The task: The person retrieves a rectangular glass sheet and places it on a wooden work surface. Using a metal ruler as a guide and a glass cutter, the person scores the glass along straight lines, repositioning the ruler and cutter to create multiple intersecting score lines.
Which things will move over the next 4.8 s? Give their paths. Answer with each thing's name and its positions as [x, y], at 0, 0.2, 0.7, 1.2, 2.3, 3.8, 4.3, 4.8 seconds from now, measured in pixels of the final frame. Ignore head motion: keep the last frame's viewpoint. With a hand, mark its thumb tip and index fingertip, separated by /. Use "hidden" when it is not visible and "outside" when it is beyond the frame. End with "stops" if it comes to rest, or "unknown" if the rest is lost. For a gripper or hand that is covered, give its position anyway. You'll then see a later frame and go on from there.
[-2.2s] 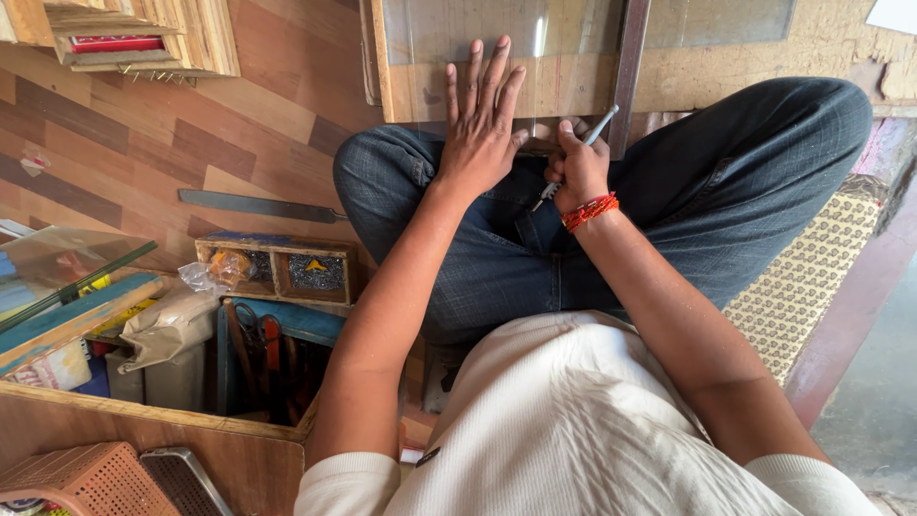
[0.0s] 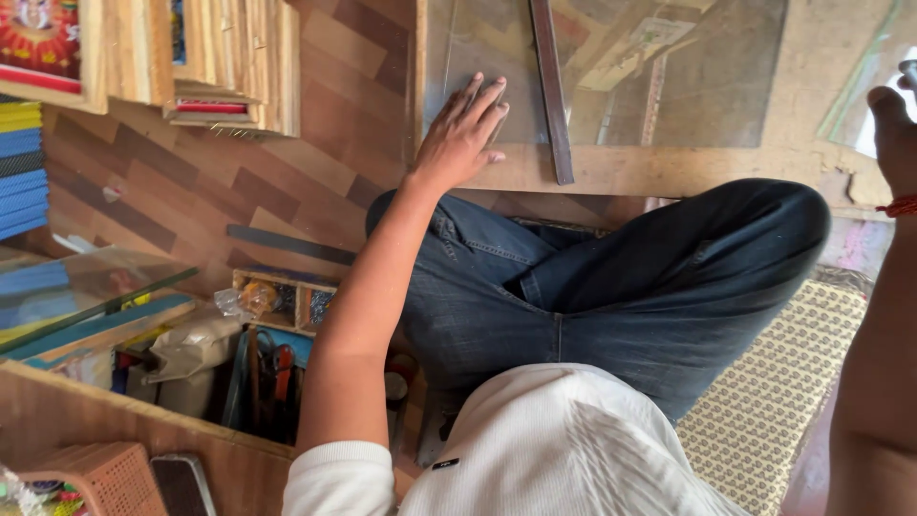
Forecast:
silver glass cutter: [907, 75] [796, 75] [590, 155] [586, 163] [588, 150] hidden hidden [544, 100]
long dark metal ruler: [547, 72] [547, 72] [547, 72] [547, 72] [513, 94] [508, 86] [513, 96] [512, 104]
smaller clear glass sheet: [509, 64] [483, 65] [481, 73] [490, 74] [483, 90] stops
left hand: [499, 158]/[502, 109] [483, 144]/[478, 98] [486, 147]/[476, 101] [505, 124]/[491, 76] [520, 147]/[513, 60] [525, 148]/[517, 54] [523, 148]/[518, 64] [524, 145]/[516, 71]
right hand: [864, 83]/[880, 55] [768, 95]/[787, 70] [554, 149]/[558, 125] [555, 157]/[552, 134] [599, 126]/[572, 140] unknown

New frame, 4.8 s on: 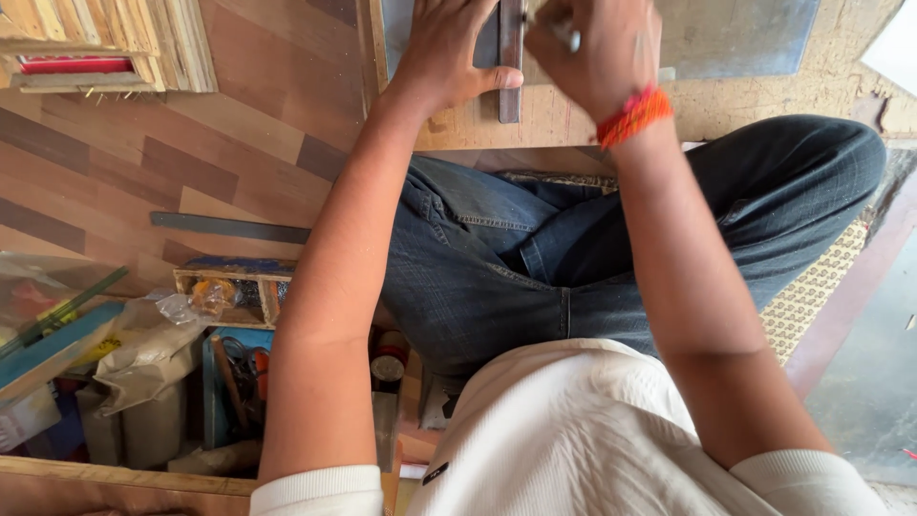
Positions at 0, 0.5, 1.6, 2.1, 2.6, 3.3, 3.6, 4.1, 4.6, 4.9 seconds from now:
silver glass cutter: [559, 32] [541, 120] [566, 200] [565, 202] [731, 62] [595, 89] outside outside outside [725, 132]
long dark metal ruler: [512, 36] [510, 37] [618, 3] stops
smaller clear glass sheet: [458, 36] [458, 36] [480, 78] [478, 66] outside outside outside outside outside outside
left hand: [519, 86]/outside [523, 85]/outside [479, 136]/[521, 93] [497, 154]/[518, 101] [499, 154]/[517, 103] [533, 151]/[500, 71] [483, 99]/[457, 44] [477, 93]/[455, 38] [478, 87]/[454, 31] [498, 49]/[469, 5]
right hand: [544, 32]/[544, 24] [529, 114]/[534, 108] [546, 153]/[545, 165] [544, 160]/[541, 171] outside [559, 69]/[555, 21] outside unknown

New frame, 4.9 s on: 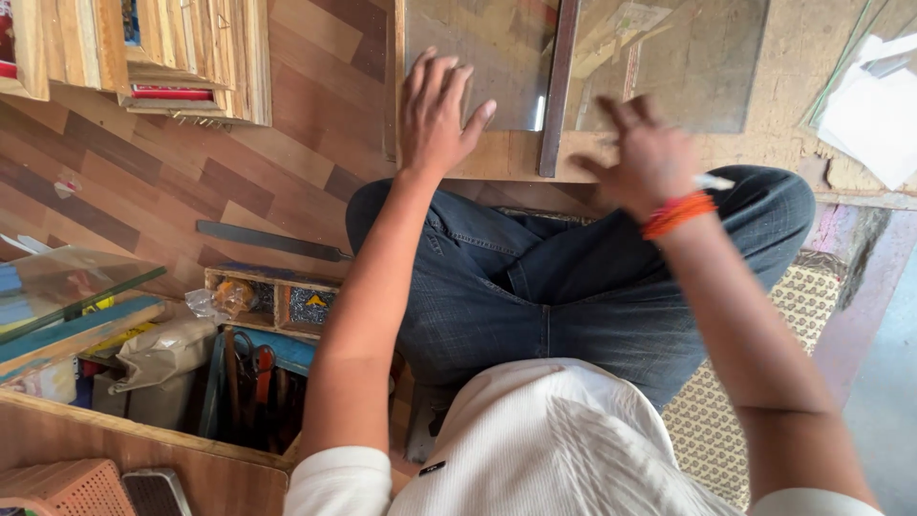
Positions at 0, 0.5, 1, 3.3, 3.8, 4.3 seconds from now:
silver glass cutter: [671, 169] [595, 159] [523, 195] hidden hidden [531, 64]
long dark metal ruler: [562, 75] [495, 83] [485, 76] [506, 82] [507, 90] [507, 96]
left hand: [489, 99]/[468, 66] [480, 63]/[544, 44] [512, 41]/outside [507, 151]/[509, 33] [509, 144]/[507, 33] [508, 141]/[507, 33]
right hand: [574, 165]/[607, 100] [551, 171]/[550, 139] [486, 198]/[505, 142] unknown

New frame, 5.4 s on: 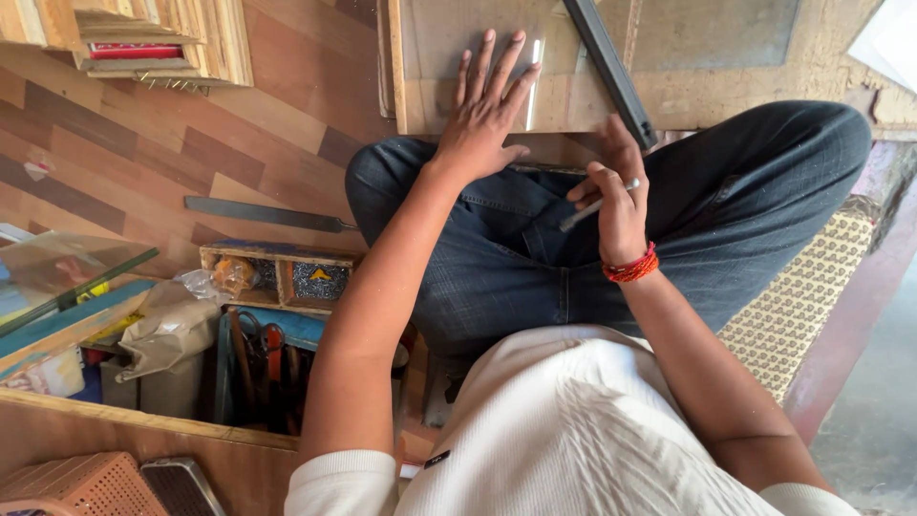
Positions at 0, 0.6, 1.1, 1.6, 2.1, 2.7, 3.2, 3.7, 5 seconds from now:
silver glass cutter: [599, 205] [574, 195] [577, 194] [603, 115] outside outside [812, 125] [703, 63] [582, 78]
long dark metal ruler: [602, 54] [602, 54] [602, 54] [602, 54] [602, 54] [602, 54] [602, 54] [602, 54] [508, 35]
smaller clear glass sheet: [487, 64] [495, 74] [498, 70] [513, 10] outside outside outside outside [473, 25]
left hand: [526, 148]/[538, 65] [534, 147]/[551, 93] [539, 141]/[555, 84] [553, 121]/[556, 60] [609, 149]/[623, 79] [524, 104]/[521, 41] [478, 80]/[462, 11] [482, 73]/[457, 2] [511, 89]/outside
right hand: [594, 168]/[597, 129] [580, 125]/[572, 146] [570, 133]/[545, 150] [570, 79]/[564, 53] outside outside [878, 43]/[906, 9] [633, 73]/[636, 21] [615, 58]/[572, 59]

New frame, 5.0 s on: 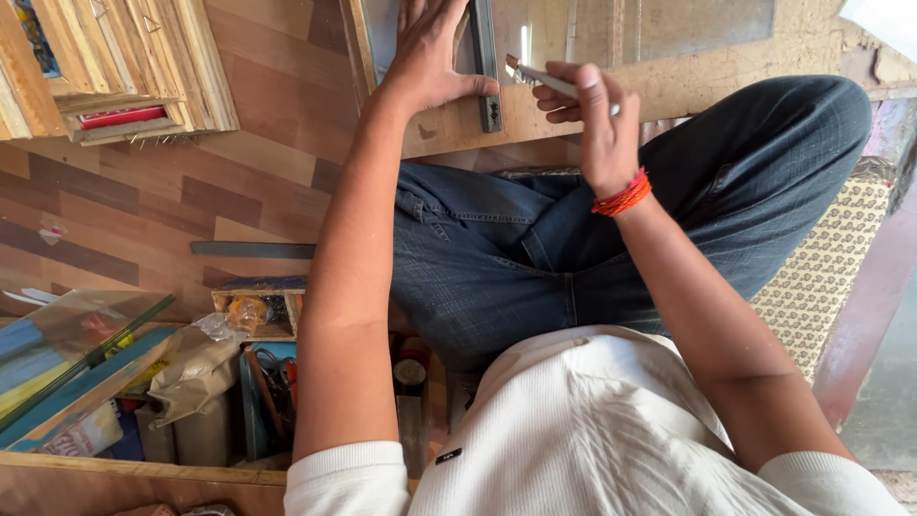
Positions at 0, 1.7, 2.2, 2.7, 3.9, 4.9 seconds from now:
silver glass cutter: [562, 86] hidden hidden hidden [559, 199] [561, 198]
long dark metal ruler: [484, 43] [481, 26] [481, 28] [484, 30] [559, 9] [559, 9]
smaller clear glass sheet: [447, 40] [442, 26] [442, 26] [442, 26] [472, 76] [476, 74]
left hand: [494, 97]/outside [502, 100]/outside [501, 96]/outside [501, 94]/outside [511, 153]/[509, 67] [519, 147]/[504, 71]

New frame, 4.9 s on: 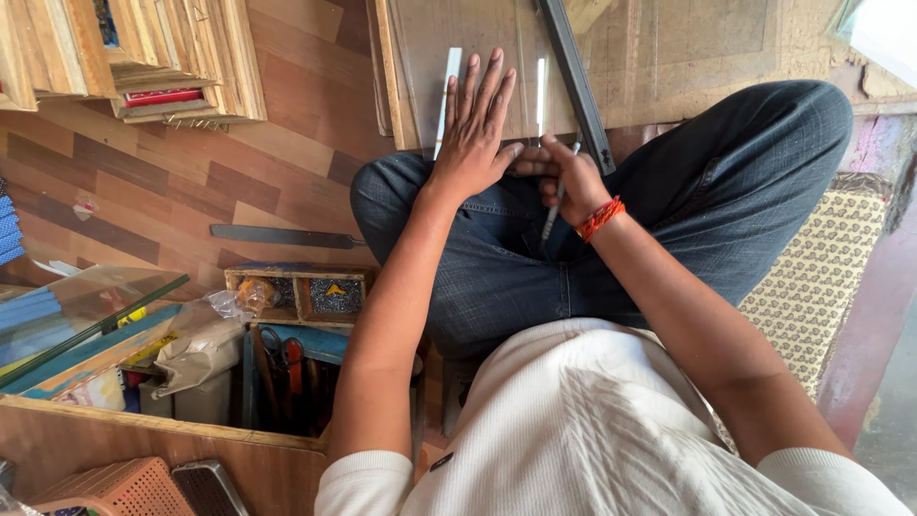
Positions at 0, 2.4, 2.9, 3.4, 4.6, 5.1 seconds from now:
silver glass cutter: [560, 192] [820, 27] [801, 11] [794, 14] [783, 5] [777, 6]
long dark metal ruler: [575, 72] [575, 72] [575, 72] [575, 72] [470, 22] [491, 30]
large clear glass sheet: [659, 32] [579, 6] [575, 21] [576, 15] [580, 16] [580, 33]
left hand: [523, 145]/[510, 69] outside outside [531, 94]/[525, 29] [502, 53]/outside [512, 67]/outside
right hand: [547, 131]/[521, 151] [735, 84]/outside [733, 52]/outside [735, 58]/outside [710, 55]/outside [713, 52]/outside

